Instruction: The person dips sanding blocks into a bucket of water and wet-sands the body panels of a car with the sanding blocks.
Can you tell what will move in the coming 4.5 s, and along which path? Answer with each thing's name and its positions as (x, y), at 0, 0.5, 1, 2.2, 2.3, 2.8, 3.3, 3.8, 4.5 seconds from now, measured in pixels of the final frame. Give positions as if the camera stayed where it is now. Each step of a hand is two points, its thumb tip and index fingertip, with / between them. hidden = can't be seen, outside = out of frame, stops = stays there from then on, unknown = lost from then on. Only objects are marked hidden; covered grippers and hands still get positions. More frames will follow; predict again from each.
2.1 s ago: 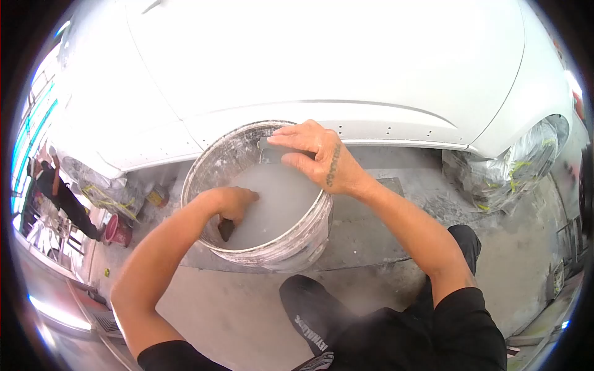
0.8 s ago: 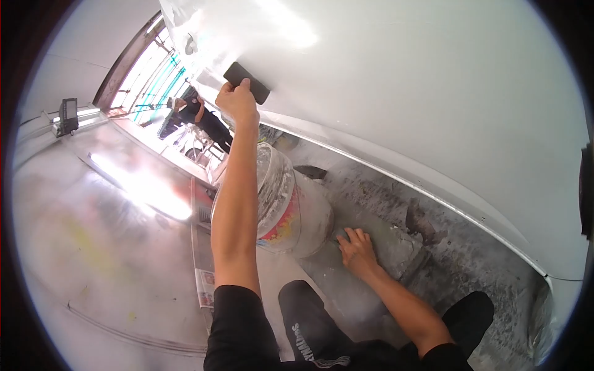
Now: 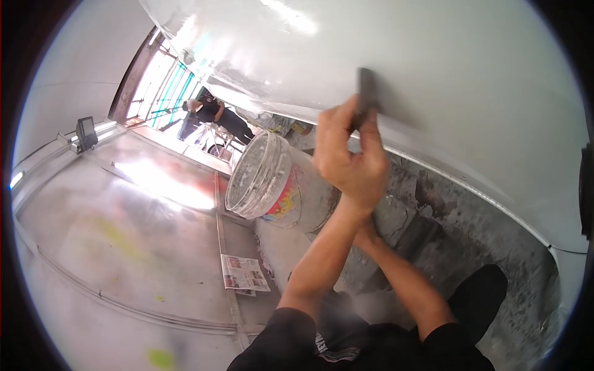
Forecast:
flat black rubber block: (367, 96) (258, 110) (236, 70) (263, 94) (264, 94) (381, 103) (312, 122) (390, 129) (209, 56)
left hand: (366, 116)/(358, 101) (255, 106)/(255, 105) (229, 66)/(227, 71) (258, 91)/(256, 90) (260, 91)/(257, 88) (368, 100)/(351, 94) (309, 120)/(300, 116) (387, 129)/(379, 133) (209, 48)/(209, 50)
right hand: (342, 217)/(339, 210) (345, 217)/(341, 207) (339, 229)/(337, 223) (346, 223)/(345, 217) stops

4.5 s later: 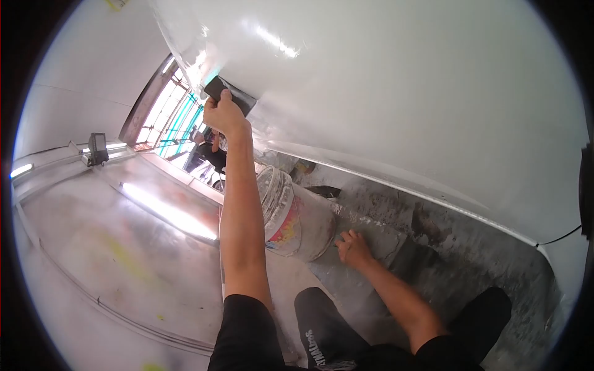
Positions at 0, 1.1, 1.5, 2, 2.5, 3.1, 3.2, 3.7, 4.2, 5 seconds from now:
flat black rubber block: (227, 96) (425, 197) (294, 104) (403, 193) (304, 212) (248, 221) stops
sanding block wrapped in gray-green sandpaper: (341, 238) (343, 238) (344, 238) (345, 232) (347, 225) (228, 201) (257, 204) hidden hidden (239, 189)
left hand: (226, 89)/(226, 90) (403, 204)/(419, 190) (287, 99)/(274, 98) (383, 199)/(393, 185) (273, 202)/(275, 198) (239, 223)/(245, 225) (238, 223)/(243, 226) (231, 228)/(236, 227) (243, 218)/(248, 215) (235, 219)/(241, 218)
right hand: (342, 249)/(339, 244) (338, 245)/(337, 241) (342, 249)/(340, 246) (338, 247)/(336, 240) (344, 234)/(345, 221) (233, 208)/(227, 198) (258, 209)/(258, 203) (279, 226)/(290, 223) (282, 206)/(288, 199) (231, 184)/(236, 183)

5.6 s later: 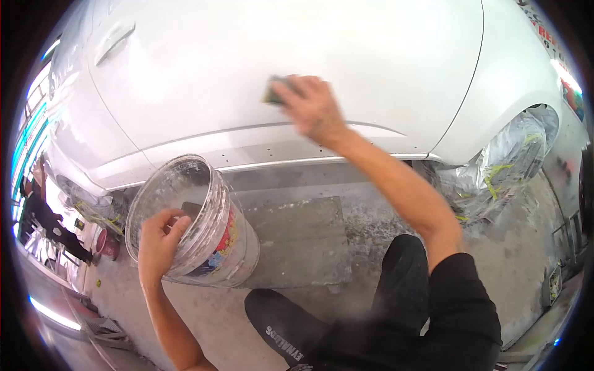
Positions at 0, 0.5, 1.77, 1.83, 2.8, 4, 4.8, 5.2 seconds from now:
sanding block wrapped in gray-green sandpaper: (284, 91) (305, 72) (394, 68) (381, 62) (400, 56) (263, 30) (406, 75) (345, 66)
left hand: (186, 221)/(181, 216) (206, 152)/(202, 138) (212, 146)/(208, 164) (213, 144)/(209, 163) (212, 141)/(206, 161) stops
right hand: (285, 107)/(277, 84) (302, 85)/(291, 72) (375, 71)/(371, 60) (368, 67)/(365, 55) (393, 58)/(395, 51) (251, 40)/(252, 33) (391, 80)/(389, 75) (339, 79)/(332, 68)

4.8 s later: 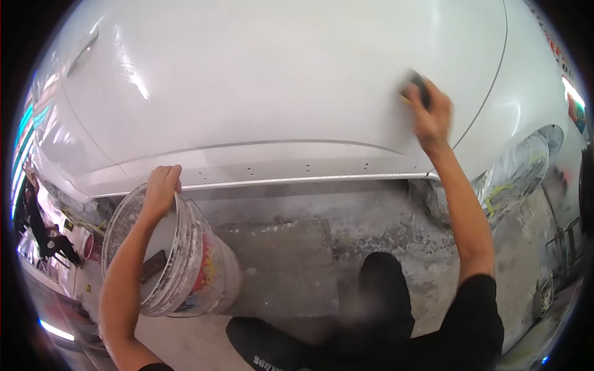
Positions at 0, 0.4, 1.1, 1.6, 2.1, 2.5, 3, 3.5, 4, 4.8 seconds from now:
sanding block wrapped in gray-green sandpaper: (417, 91) (341, 76) (420, 126) (407, 118) (430, 116) (375, 111) (382, 132) (404, 147) (389, 140) (245, 113)
right hand: (398, 96)/(395, 89) (331, 93)/(323, 79) (405, 120)/(403, 115) (387, 119)/(386, 110) (411, 106)/(406, 106) (365, 122)/(372, 119) (364, 139)/(360, 127) (381, 152)/(379, 141) (376, 149)/(372, 138) (261, 128)/(250, 118)

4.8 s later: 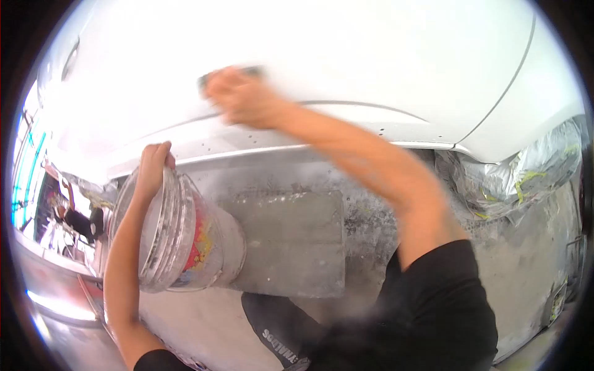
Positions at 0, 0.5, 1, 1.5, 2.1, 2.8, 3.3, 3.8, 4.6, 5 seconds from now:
sanding block wrapped in gray-green sandpaper: (227, 80) (237, 48) (282, 10) outside (193, 9) outside outside hidden hidden hidden
right hand: (249, 93)/(233, 84) (234, 71)/(230, 60) (273, 33)/(274, 24) (339, 9)/outside (182, 32)/(186, 25) outside outside unknown

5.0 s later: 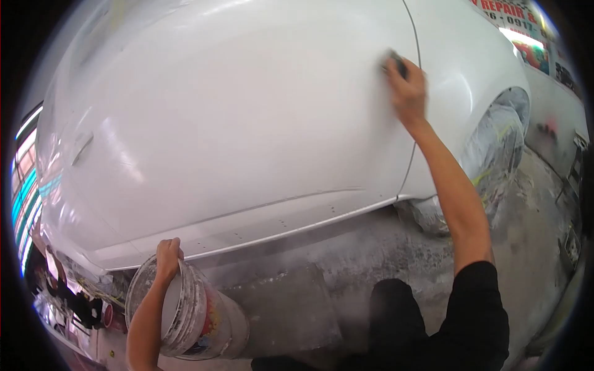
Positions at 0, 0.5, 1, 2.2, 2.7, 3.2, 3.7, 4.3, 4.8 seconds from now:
flat black rubber block: (170, 291) (170, 291) (170, 291) (170, 291) (170, 291) (170, 291) (170, 291) (170, 291) (157, 324)
sanding block wrapped in gray-green sandpaper: (395, 66) (341, 104) (256, 145) (339, 171) (368, 132) (337, 115) (316, 97) (245, 231) (288, 293)
left hand: (175, 238)/(178, 256) (177, 241)/(177, 258) (176, 240)/(177, 257) (175, 239)/(177, 256) (175, 238)/(178, 257) (176, 239)/(177, 256) (176, 239)/(177, 255) (169, 239)/(165, 242) (187, 327)/(187, 302)
right hand: (371, 71)/(365, 56) (337, 118)/(327, 107) (250, 162)/(248, 153) (328, 178)/(324, 170) (344, 138)/(347, 130) (323, 122)/(314, 113) (298, 112)/(289, 104) (252, 240)/(239, 230) (287, 300)/(285, 286)

